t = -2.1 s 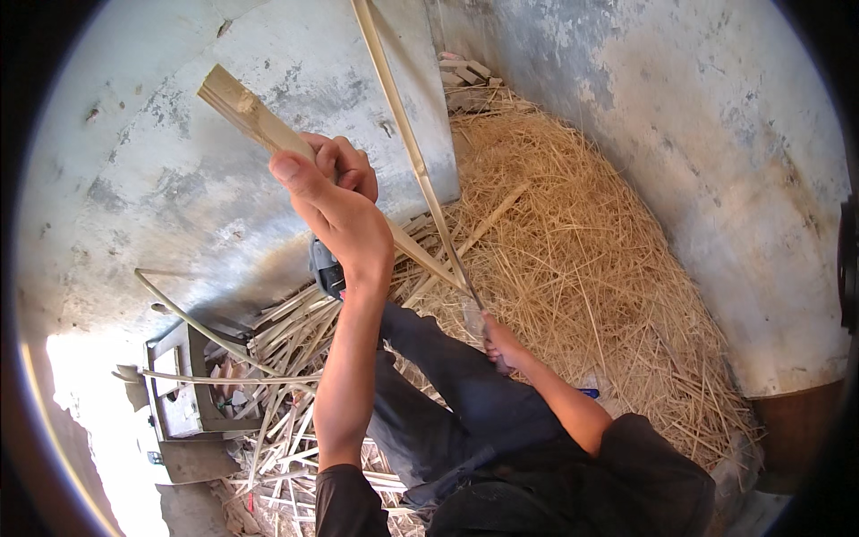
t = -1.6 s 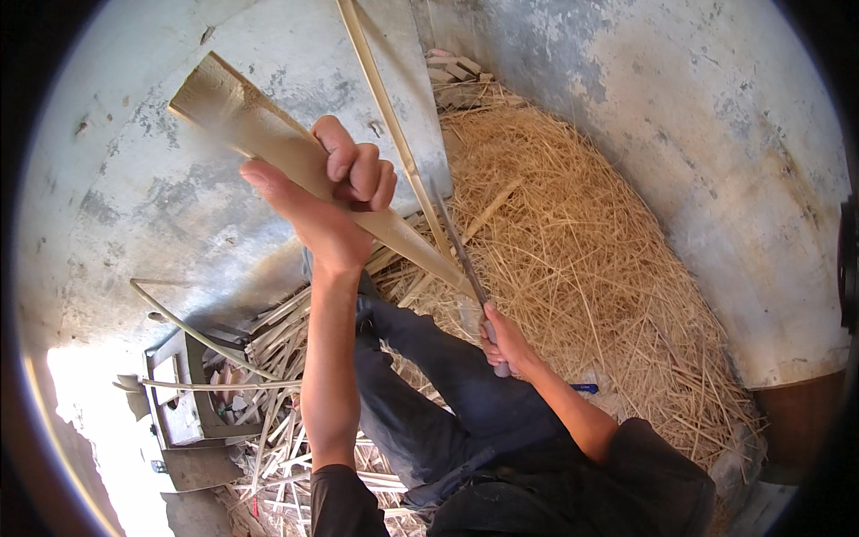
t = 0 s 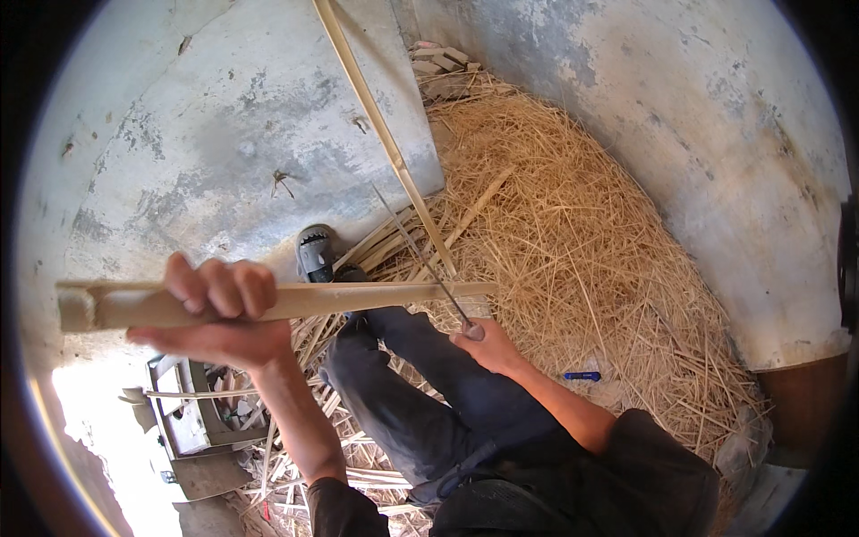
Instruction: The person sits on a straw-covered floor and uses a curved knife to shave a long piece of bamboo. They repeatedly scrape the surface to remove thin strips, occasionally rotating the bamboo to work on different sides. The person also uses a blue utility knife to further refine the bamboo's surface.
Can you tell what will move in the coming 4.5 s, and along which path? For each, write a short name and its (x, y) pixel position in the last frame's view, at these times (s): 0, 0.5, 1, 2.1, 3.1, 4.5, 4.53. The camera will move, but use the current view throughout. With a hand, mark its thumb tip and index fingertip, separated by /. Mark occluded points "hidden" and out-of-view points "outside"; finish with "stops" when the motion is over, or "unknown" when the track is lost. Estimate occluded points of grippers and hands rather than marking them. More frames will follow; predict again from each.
wide split bamboo slat: (298, 299) (298, 315) (361, 312) (291, 319) (356, 184) (344, 190) (346, 190)
long curved machete knife: (432, 271) (530, 274) (608, 201) (546, 257) (471, 272) (493, 237) (497, 230)
right hand: (455, 334)/(465, 342) (526, 308)/(529, 312) (580, 232)/(560, 239) (546, 277)/(534, 296) (493, 306)/(480, 334) (511, 277)/(499, 312) (507, 278)/(495, 313)

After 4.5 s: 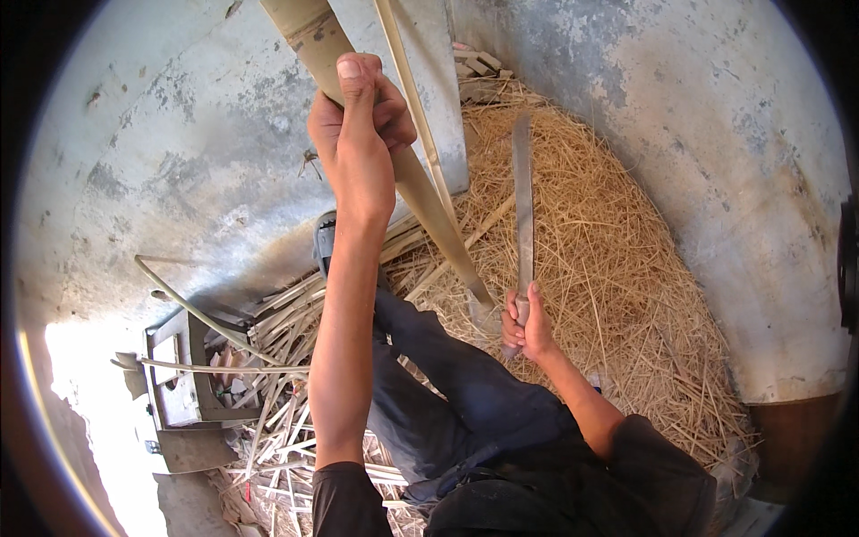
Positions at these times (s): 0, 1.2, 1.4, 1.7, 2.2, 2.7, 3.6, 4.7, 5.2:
wide split bamboo slat: (405, 172) (404, 171) (406, 170) (412, 169) (398, 169) (398, 168) (337, 220) (343, 333) (334, 256)
long curved machete knife: (525, 235) (483, 278) (490, 265) (496, 259) (509, 243) (517, 217) (499, 290) (611, 242) (494, 282)
left hand: (345, 54)/(380, 79) (331, 53)/(370, 81) (341, 48)/(374, 80) (343, 46)/(375, 79) (328, 53)/(362, 83) (335, 49)/(369, 78) (388, 236)/(384, 214) (179, 418)/(224, 423) (375, 242)/(399, 276)
right hand: (530, 283)/(513, 317) (481, 326)/(493, 326) (486, 323)/(498, 320) (482, 323)/(495, 319) (484, 316)/(497, 315) (486, 312)/(499, 311) (496, 335)/(500, 337) (581, 288)/(588, 292) (503, 320)/(504, 338)

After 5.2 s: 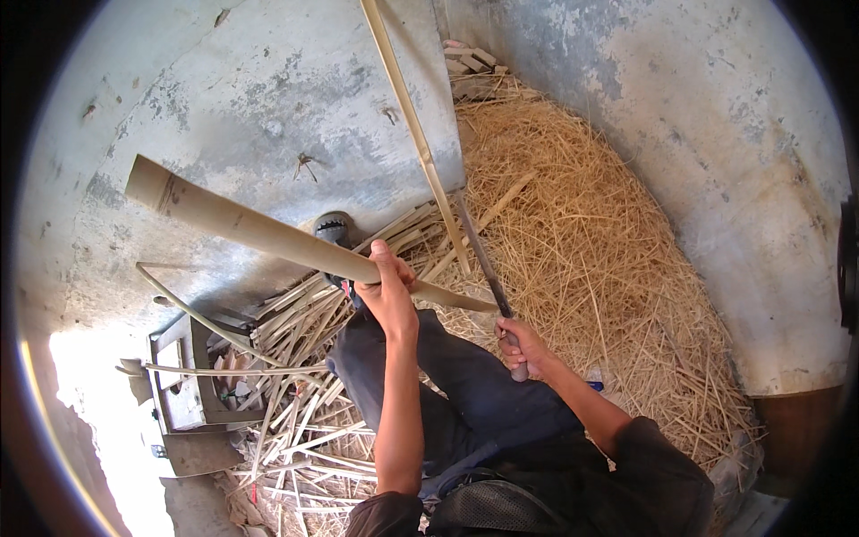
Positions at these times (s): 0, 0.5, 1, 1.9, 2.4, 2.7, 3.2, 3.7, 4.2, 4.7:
wide split bamboo slat: (329, 258) (367, 212) (346, 226) (311, 287) (344, 218) (336, 227) (375, 162) (374, 216) (340, 192) (395, 161)
long curved machete knife: (491, 279) (482, 276) (477, 285) (491, 270) (469, 293) (470, 280) (477, 266) (479, 281) (473, 273) (495, 259)
left hand: (368, 243)/(393, 276) (416, 217)/(435, 252) (403, 221)/(425, 258) (426, 295)/(420, 318) (455, 271)/(437, 298) (449, 257)/(434, 272) (416, 173)/(429, 192) (395, 205)/(421, 233) (370, 185)/(403, 225) (415, 175)/(433, 202)
right hand: (500, 317)/(502, 335) (501, 296)/(492, 330) (491, 311)/(491, 341) (488, 344)/(498, 345) (477, 345)/(486, 344) (477, 335)/(487, 338) (481, 325)/(491, 327) (481, 331)/(490, 332) (480, 343)/(490, 342) (481, 336)/(490, 340)

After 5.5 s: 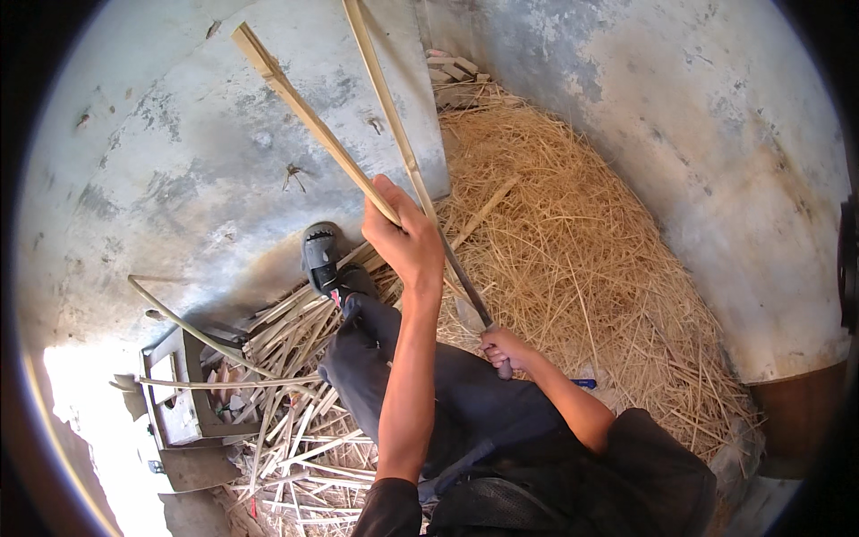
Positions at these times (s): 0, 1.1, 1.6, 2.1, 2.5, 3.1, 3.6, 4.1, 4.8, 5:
wide split bamboo slat: (362, 181) (302, 278) (329, 374) (333, 362) (382, 349) (348, 354) (312, 237) (363, 179) (348, 188) (352, 184)
long curved machete knife: (468, 286) (453, 289) (480, 273) (549, 244) (577, 205) (527, 221) (499, 286) (495, 236) (475, 296) (476, 249)
left hand: (385, 181)/(403, 204) (291, 251)/(330, 272) (157, 481)/(184, 490) (172, 473)/(193, 477) (198, 438)/(223, 445) (181, 454)/(196, 428) (332, 225)/(358, 251) (385, 177)/(406, 217) (368, 177)/(391, 220) (380, 181)/(383, 217)
right hand: (481, 344)/(488, 344) (475, 349)/(481, 353) (500, 312)/(501, 310) (540, 294)/(537, 304) (525, 264)/(510, 238) (506, 254)/(495, 259) (518, 304)/(504, 335) (507, 284)/(494, 319) (489, 309)/(486, 338) (498, 282)/(491, 319)

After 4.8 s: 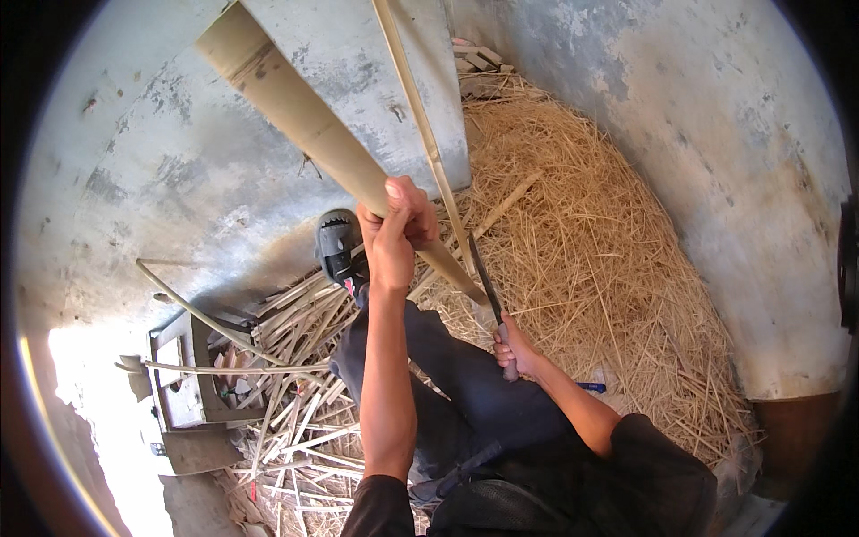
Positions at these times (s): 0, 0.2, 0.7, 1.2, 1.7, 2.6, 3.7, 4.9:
wide split bamboo slat: (365, 181) (370, 177) (371, 176) (357, 187) (350, 208) (312, 363) (405, 375) (344, 211)
long curved machete knife: (490, 293) (493, 246) (492, 238) (474, 282) (471, 290) (595, 261) (655, 222) (509, 283)
left hand: (387, 171)/(410, 217) (400, 175)/(401, 213) (391, 168)/(400, 215) (386, 184)/(401, 217) (413, 219)/(416, 253) (164, 473)/(209, 466) (226, 456)/(230, 446) (422, 236)/(428, 235)
right hand: (503, 307)/(499, 337) (515, 281)/(505, 318) (511, 274)/(498, 313) (481, 313)/(491, 335) (480, 336)/(488, 342) (581, 289)/(586, 295) (649, 242)/(610, 228) (526, 310)/(511, 338)

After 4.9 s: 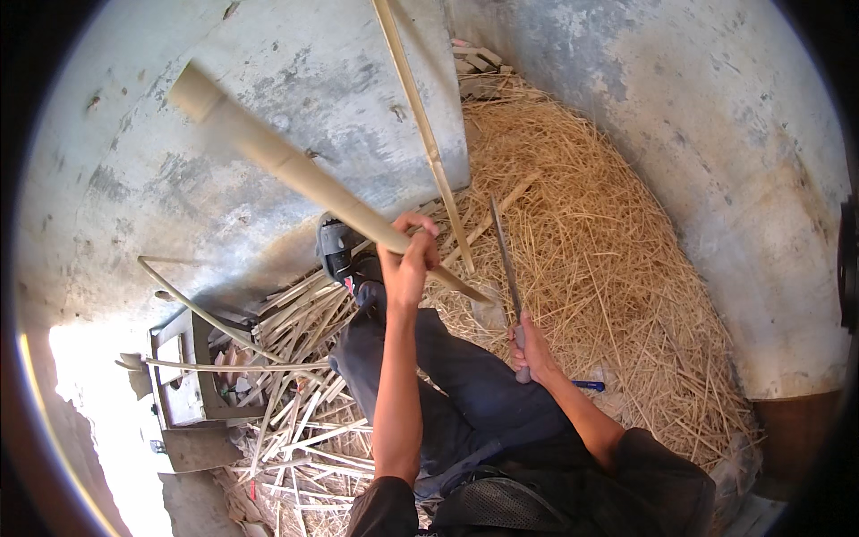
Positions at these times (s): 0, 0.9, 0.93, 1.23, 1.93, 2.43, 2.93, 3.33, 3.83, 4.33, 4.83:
wide split bamboo slat: (349, 208) (390, 176) (394, 174) (387, 176) (384, 172) (399, 165) (393, 174) (382, 177) (379, 177) (305, 300) (348, 387)
long curved machete knife: (511, 282) (497, 245) (484, 268) (482, 237) (508, 239) (480, 275) (519, 234) (507, 224) (499, 223) (490, 287) (512, 233)
left hand: (425, 233)/(431, 232) (453, 222)/(441, 230) (454, 222)/(442, 228) (447, 215)/(437, 223) (439, 204)/(431, 217) (440, 205)/(433, 217) (443, 207)/(438, 217) (437, 206)/(432, 216) (432, 205)/(426, 212) (353, 269)/(340, 293) (235, 453)/(237, 459)
right hand: (528, 309)/(513, 337) (509, 284)/(496, 319) (504, 289)/(494, 323) (502, 274)/(490, 310) (514, 280)/(499, 314) (499, 287)/(492, 320) (519, 277)/(503, 312) (509, 268)/(497, 306) (505, 271)/(496, 311) (484, 325)/(496, 337) (538, 291)/(541, 289)

